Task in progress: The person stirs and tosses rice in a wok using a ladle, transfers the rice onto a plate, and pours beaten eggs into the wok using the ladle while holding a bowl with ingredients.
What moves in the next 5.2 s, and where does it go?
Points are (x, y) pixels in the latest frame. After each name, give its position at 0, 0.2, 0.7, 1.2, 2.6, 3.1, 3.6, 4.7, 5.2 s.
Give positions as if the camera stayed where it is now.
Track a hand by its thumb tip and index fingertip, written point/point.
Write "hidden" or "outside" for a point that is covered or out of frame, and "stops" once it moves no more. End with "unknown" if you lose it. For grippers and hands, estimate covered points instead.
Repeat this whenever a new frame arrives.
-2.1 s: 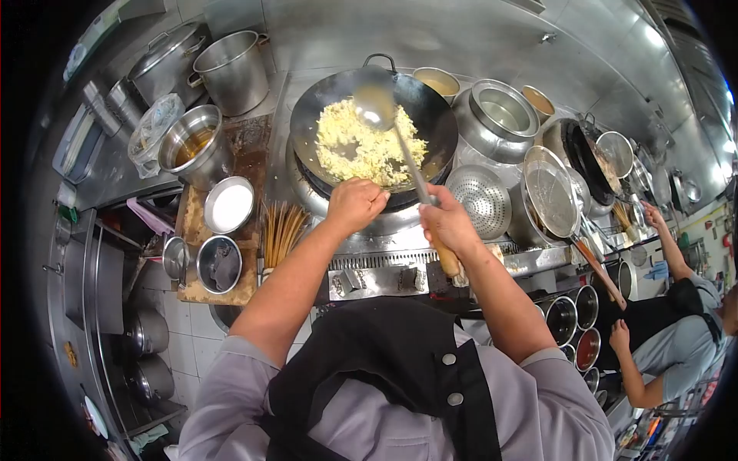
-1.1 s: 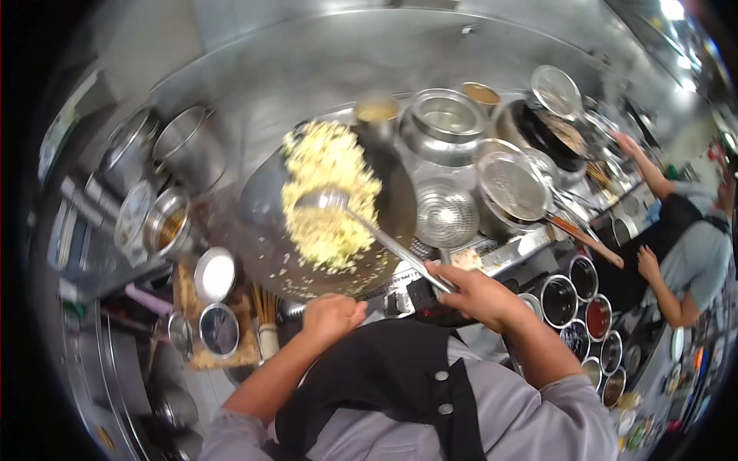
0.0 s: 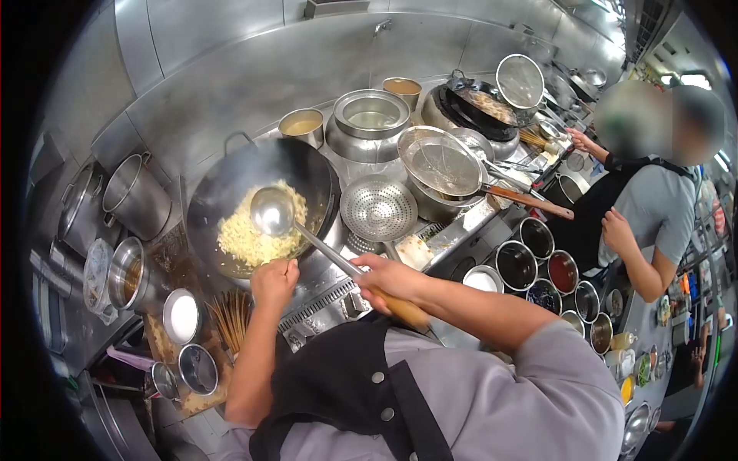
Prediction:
black wok: (263, 207) (264, 234) (240, 237) (237, 233) (238, 214) (228, 214) (228, 214) (261, 232) (258, 239)
steel ladle with wooden handle: (332, 256) (310, 215) (301, 210) (298, 229) (325, 145) (279, 193) (275, 236) (310, 233) (315, 227)
left hand: (298, 265)/(288, 280) (306, 315)/(297, 311) (300, 293)/(288, 307) (289, 274)/(280, 286) (280, 253)/(272, 261) (313, 400)/(319, 396) (271, 403)/(269, 405) (316, 299)/(303, 310) (314, 310)/(302, 321)
right hand: (356, 277)/(349, 262) (346, 265)/(334, 235) (358, 269)/(344, 236) (359, 279)/(343, 251) (357, 176)/(344, 146) (309, 242)/(303, 210) (304, 246)/(297, 235) (365, 271)/(345, 243) (360, 275)/(349, 244)

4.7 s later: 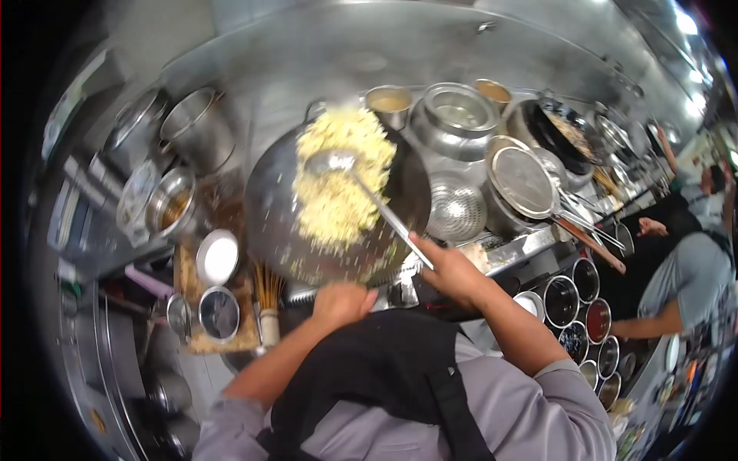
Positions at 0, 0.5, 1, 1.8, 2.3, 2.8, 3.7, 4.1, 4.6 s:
black wok: (338, 202) (333, 208) (323, 205) (318, 207) (314, 169) (309, 170) (316, 162) (318, 176) (320, 180)
steel ladle with wooden handle: (389, 216) (400, 213) (394, 200) (389, 195) (367, 173) (347, 198) (375, 162) (383, 236) (402, 251)
left hand: (374, 283)/(356, 290) (370, 294)/(352, 301) (363, 281)/(344, 289) (366, 284)/(348, 291) (350, 222)/(338, 227) (347, 224)/(332, 230) (347, 220)/(336, 227) (353, 228)/(337, 240) (360, 253)/(342, 262)
right hand: (433, 269)/(421, 235) (433, 274)/(429, 239) (431, 269)/(422, 234) (418, 251)/(416, 217) (390, 220)/(389, 185) (369, 232)/(366, 217) (381, 197)/(384, 178) (440, 279)/(426, 253) (459, 299)/(447, 267)

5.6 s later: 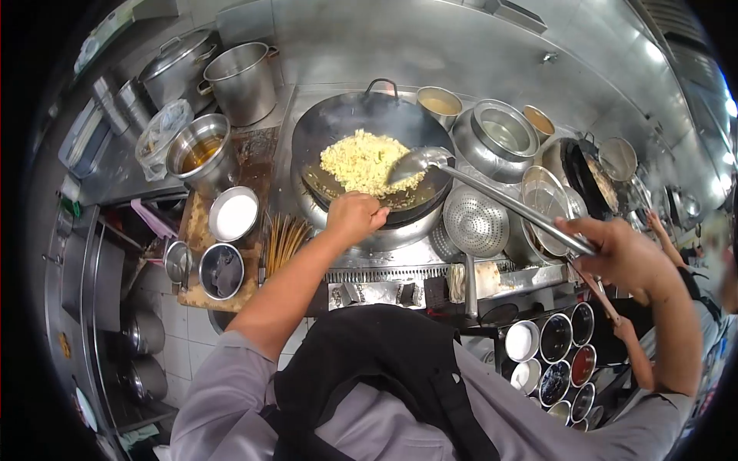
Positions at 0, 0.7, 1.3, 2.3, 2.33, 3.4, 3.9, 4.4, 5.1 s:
black wok: (372, 153) (372, 151) (370, 149) (379, 169) (379, 178) (378, 171) (375, 151) stops
steel ladle with wooden handle: (507, 203) (407, 185) (402, 200) (425, 202) (423, 202) (451, 234) (422, 205) (395, 201) (427, 163)
left hand: (386, 211)/(370, 216) (385, 210)/(368, 214) (385, 209)/(367, 213) (395, 257)/(376, 261) (392, 271)/(373, 275) (389, 256)/(367, 258) (390, 210)/(374, 214) stops
right hand: (578, 266)/(557, 225) (416, 224)/(421, 206) (425, 233)/(420, 218) (451, 260)/(453, 230) (449, 266)/(452, 235) (483, 309)/(484, 278) (424, 237)/(433, 222) (415, 238)/(415, 218) (427, 199)/(434, 181)

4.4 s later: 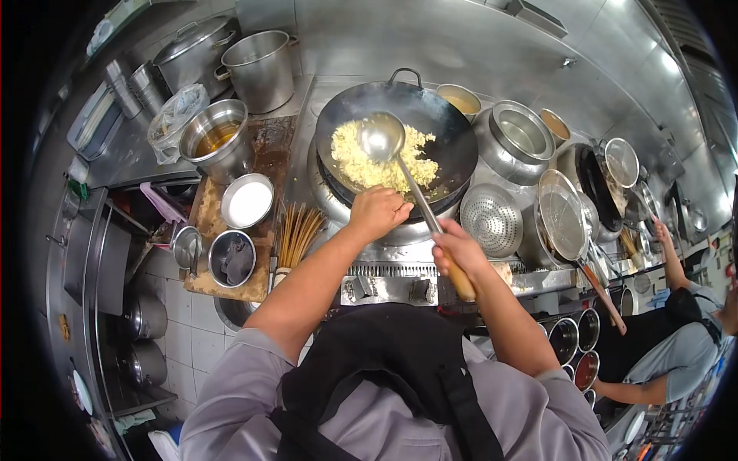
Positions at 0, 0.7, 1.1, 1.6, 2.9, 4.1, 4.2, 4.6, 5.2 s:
black wok: (397, 143) (400, 141) (400, 155) (408, 158) (399, 166) (396, 136) stops
steel ladle with wooden handle: (417, 196) (450, 159) (455, 238) (459, 257) (494, 203) (432, 184) (452, 172) (429, 168) (416, 192)
dark gray cloth: (233, 259) (233, 259) (233, 259) (233, 259) (233, 259) (238, 251) (237, 249) (242, 263) (317, 276)
left hand: (410, 204)/(394, 207) (409, 204)/(394, 207) (418, 217)/(397, 222) (422, 229)/(402, 233) (414, 240)/(394, 244) (249, 260)/(233, 235) (246, 258)/(232, 238) (228, 251)/(253, 230) (303, 257)/(320, 254)
right hand: (437, 234)/(436, 213) (449, 196)/(455, 178) (495, 292)/(488, 260) (500, 318)/(495, 286) (497, 279)/(503, 251) (443, 226)/(446, 205) (452, 216)/(459, 196) (436, 207)/(436, 189) (435, 234)/(433, 216)

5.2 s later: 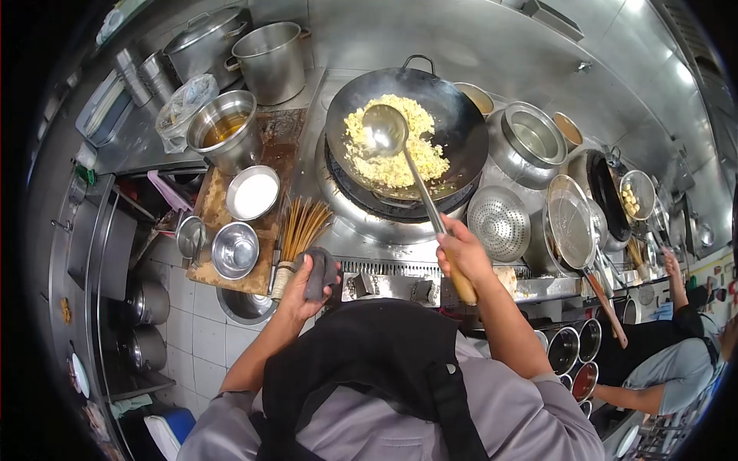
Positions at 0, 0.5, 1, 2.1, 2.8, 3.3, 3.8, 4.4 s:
black wok: (406, 134) (411, 134) (418, 151) (412, 171) (408, 142) (408, 142) (413, 143) (419, 156)
steel ladle with wooden handle: (422, 192) (420, 178) (458, 204) (463, 216) (444, 205) (430, 193) (451, 189) (461, 242)
dark gray cloth: (318, 272) (390, 201) (400, 241) (380, 268) (333, 287) (331, 276) (397, 207) (393, 215)
left hand: (305, 253)/(322, 250) (377, 176)/(382, 180) (389, 219)/(387, 218) (376, 239)/(374, 237) (331, 268)/(351, 276) (322, 256)/(338, 255) (382, 181)/(393, 186) (388, 195)/(390, 196)
right hand: (440, 237)/(439, 217) (431, 214)/(435, 187) (481, 268)/(482, 238) (471, 300)/(480, 271) (445, 245)/(455, 224) (443, 235)/(443, 215) (460, 227)/(462, 207) (496, 301)/(490, 265)

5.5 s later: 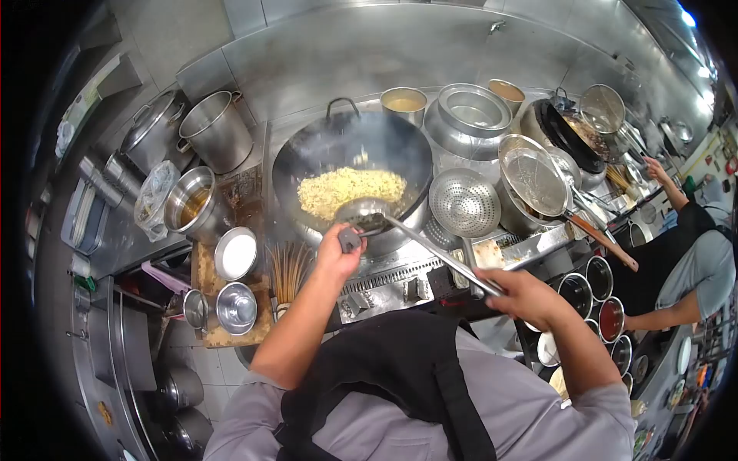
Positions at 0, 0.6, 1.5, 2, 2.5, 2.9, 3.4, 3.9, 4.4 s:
black wok: (353, 173) (344, 164) (340, 157) (340, 164) (347, 192) (347, 197) (347, 197) (340, 162) (340, 162)
steel ladle with wooden handle: (436, 251) (396, 210) (394, 184) (382, 219) (405, 221) (408, 215) (423, 211) (427, 181) (383, 187)
dark gray cloth: (349, 239) (352, 224) (350, 226) (346, 230) (345, 292) (351, 304) (350, 293) (348, 226) (348, 227)
left hand: (345, 224)/(345, 226) (345, 207)/(346, 209) (344, 208)/(344, 209) (341, 211)/(340, 212) (343, 258)/(340, 258) (348, 273)/(349, 275) (344, 258)/(342, 258) (343, 208)/(342, 209) (342, 208)/(342, 210)
right hand: (485, 297)/(474, 265) (404, 244)/(411, 220) (406, 216)/(408, 195) (430, 256)/(415, 227) (455, 277)/(444, 244) (458, 268)/(448, 237) (457, 280)/(456, 248) (432, 241)/(439, 212) (405, 235)/(402, 210)

